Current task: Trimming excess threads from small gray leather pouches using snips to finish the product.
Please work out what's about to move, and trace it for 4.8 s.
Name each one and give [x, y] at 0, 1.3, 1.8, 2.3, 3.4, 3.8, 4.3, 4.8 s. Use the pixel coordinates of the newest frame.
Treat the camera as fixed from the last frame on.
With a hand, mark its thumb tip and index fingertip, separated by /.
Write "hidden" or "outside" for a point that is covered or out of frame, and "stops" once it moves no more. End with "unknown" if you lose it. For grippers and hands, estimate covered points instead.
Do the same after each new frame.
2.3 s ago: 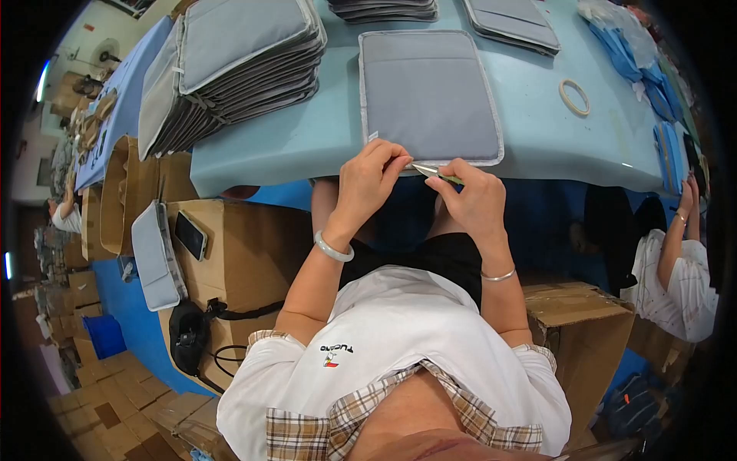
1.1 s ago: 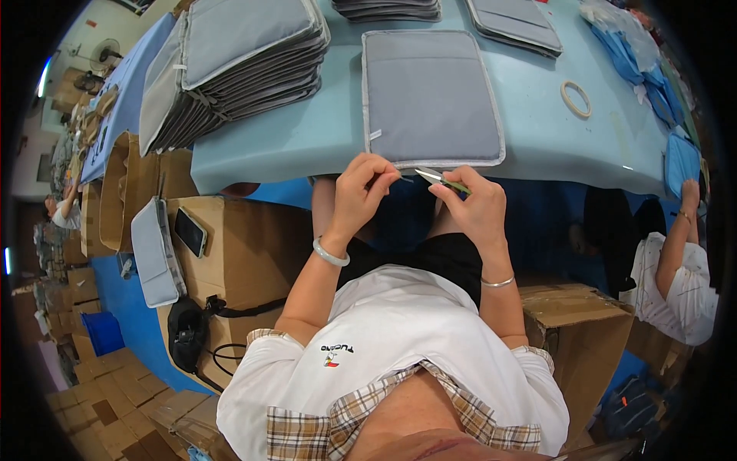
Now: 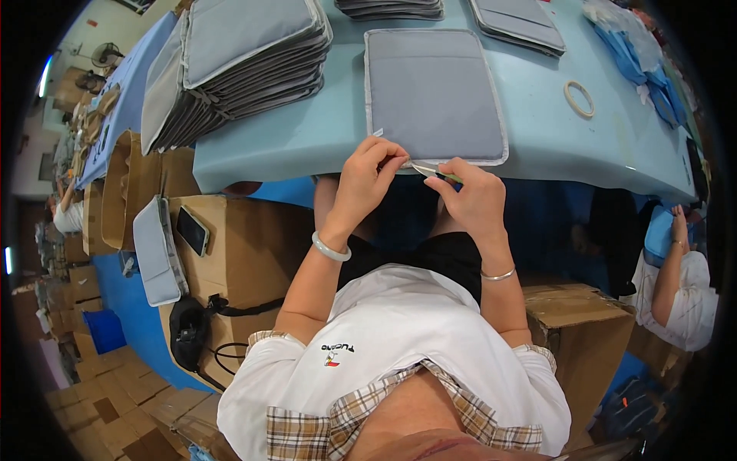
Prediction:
green and blue thread snips: [439, 175] [441, 177] [439, 178] [437, 185] [424, 174] [423, 172] [449, 184] [436, 183]
left hand: [402, 158]/[401, 155] [399, 166]/[395, 162] [397, 162]/[393, 161] [394, 180]/[388, 176] unknown
right hand: [430, 178]/[447, 170] [431, 182]/[448, 175] [430, 185]/[447, 176] [425, 191]/[443, 184] [416, 179]/[432, 169] [415, 178]/[430, 171] [438, 189]/[453, 181] [426, 189]/[441, 181]

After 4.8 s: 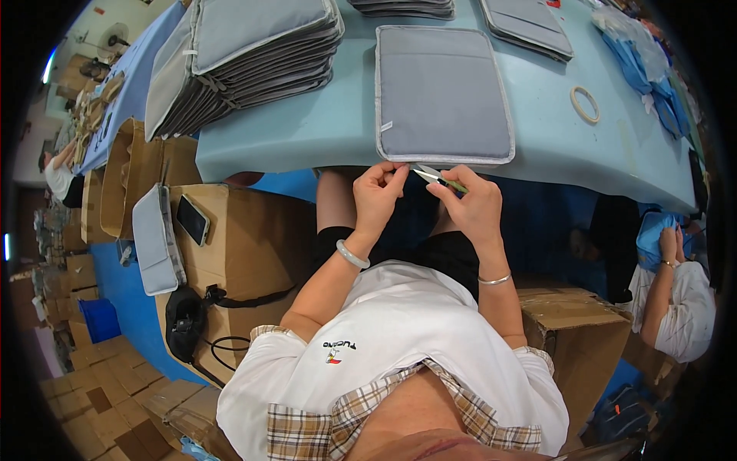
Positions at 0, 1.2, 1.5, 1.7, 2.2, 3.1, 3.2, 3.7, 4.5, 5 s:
green and blue thread snips: [441, 180] [457, 169] [458, 180] [449, 176] [451, 177] [476, 182] [471, 180] stops
left hand: [406, 167]/[405, 166] [415, 165]/[411, 163] [416, 167]/[413, 166] [415, 167]/[412, 167] [415, 172]/[411, 171] [426, 166]/[425, 161] [425, 166]/[424, 161] [427, 169]/[429, 166] [429, 171]/[427, 168] [436, 182]/[433, 175]
right hand: [431, 186]/[446, 179] [451, 165]/[460, 156] [448, 186]/[465, 178] [438, 182]/[456, 176] [439, 182]/[456, 176] [466, 184]/[482, 179] [464, 185]/[478, 178] [455, 180]/[473, 174] [455, 180]/[471, 177] [457, 184]/[472, 180]

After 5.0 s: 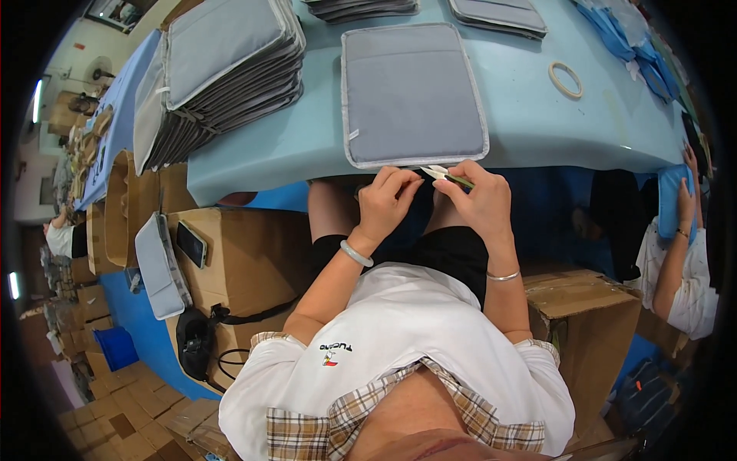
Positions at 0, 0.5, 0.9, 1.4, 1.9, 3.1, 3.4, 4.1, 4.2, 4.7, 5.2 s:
green and blue thread snips: [449, 176] [457, 179] [447, 176] [452, 179] [496, 180] [521, 179] [514, 178] stops
right hand: [439, 182]/[455, 175] [447, 184]/[463, 179] [436, 178]/[452, 174] [441, 183]/[457, 179] [486, 183]/[497, 178] [510, 179]/[521, 176] [504, 178]/[514, 174] stops

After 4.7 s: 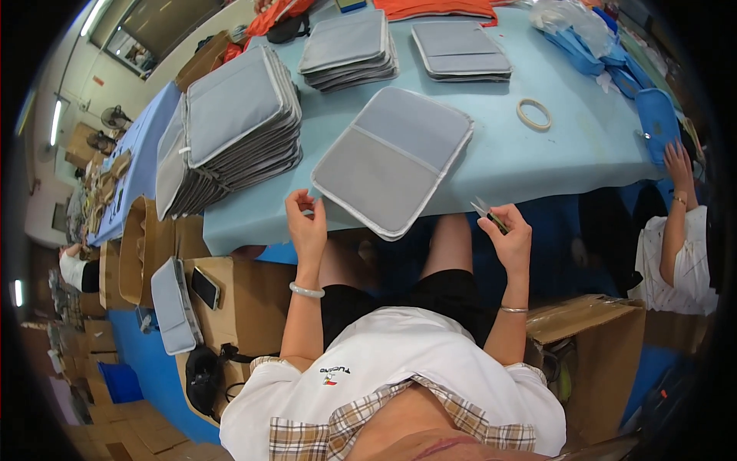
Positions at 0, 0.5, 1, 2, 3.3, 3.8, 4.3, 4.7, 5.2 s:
green and blue thread snips: [491, 217] [493, 220] [494, 223] [528, 217] [493, 172] [562, 164] [524, 174] [563, 167] [566, 207]
gray folding pouch: [393, 160] [389, 152] [373, 146] [374, 74] [426, 93] [433, 144] [453, 78] [445, 60] [434, 154]
left hand: [323, 200]/[310, 192] [397, 228]/[404, 190] [337, 213]/[345, 176] [325, 124]/[326, 109] [377, 109]/[376, 103] [379, 153]/[375, 141] [462, 197]/[431, 124] [388, 151]/[390, 122] [314, 206]/[330, 178]

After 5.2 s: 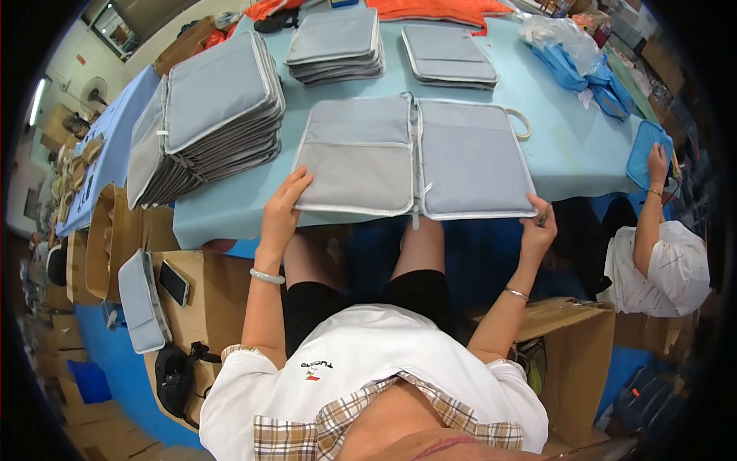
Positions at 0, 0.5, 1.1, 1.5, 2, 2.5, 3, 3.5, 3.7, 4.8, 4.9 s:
green and blue thread snips: [541, 214] [531, 214] [526, 208] [437, 168] [432, 160] [434, 162] [430, 168] [424, 165] [466, 159] [548, 175] [511, 122]
gray folding pouch: [416, 156] [411, 160] [412, 160] [409, 160] [406, 158] [406, 158] [406, 158] [406, 158] [406, 158] [394, 93] [319, 68]
left hand: [291, 201]/[310, 174] [294, 187]/[287, 174] [312, 187]/[298, 170] [311, 191]/[298, 174] [411, 175]/[411, 170] [407, 174]/[406, 169] [406, 166]/[403, 161] [406, 166]/[404, 161] [406, 187]/[404, 182] [278, 177]/[289, 169] [211, 158]/[222, 149]
right hand: [523, 211]/[529, 193] [520, 207]/[519, 200] [513, 193]/[524, 189] [421, 177]/[432, 173] [421, 178]/[433, 174] [420, 177]/[431, 173] [426, 175]/[436, 163] [426, 172]/[435, 166] [454, 166]/[467, 154] [525, 172]/[536, 162] [491, 125]/[504, 113]

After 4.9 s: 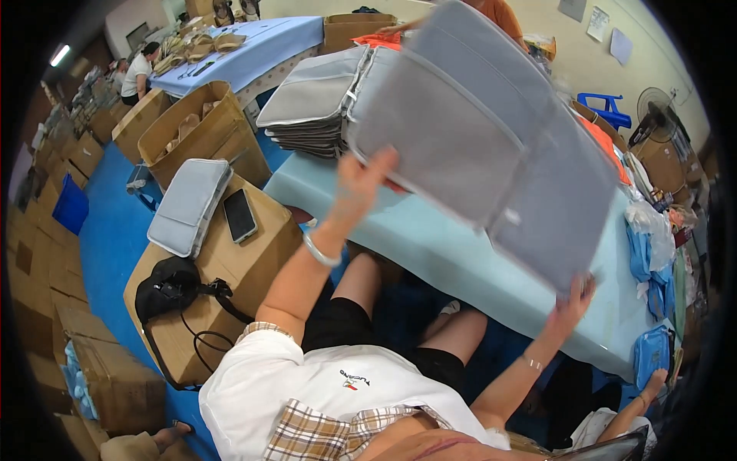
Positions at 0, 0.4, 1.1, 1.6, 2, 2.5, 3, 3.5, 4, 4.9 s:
green and blue thread snips: [588, 285] [484, 121] [553, 205] [599, 217] [667, 308] [581, 290] [517, 318] [499, 301] [497, 300] [487, 297]
gray folding pouch: [507, 156] [369, 83] [360, 79] [378, 84] stops
gray folding pouch: [574, 206] [574, 206] [577, 205] [586, 190] [568, 260] [501, 247] stops
left hand: [396, 154]/[402, 153] [278, 91]/[281, 100] [259, 109]/[269, 118] [319, 145]/[321, 138] [482, 227]/[487, 209] [452, 227]/[440, 220] [481, 292]/[486, 280] [483, 277]/[483, 275] unknown
right hand: [576, 279]/[587, 274] [473, 115]/[477, 119] [548, 208]/[555, 200] [594, 206]/[599, 207] [659, 296]/[662, 283] [573, 284]/[575, 278] [512, 316]/[522, 309] [495, 302]/[504, 299] [493, 301]/[502, 300] [480, 297]/[493, 292]

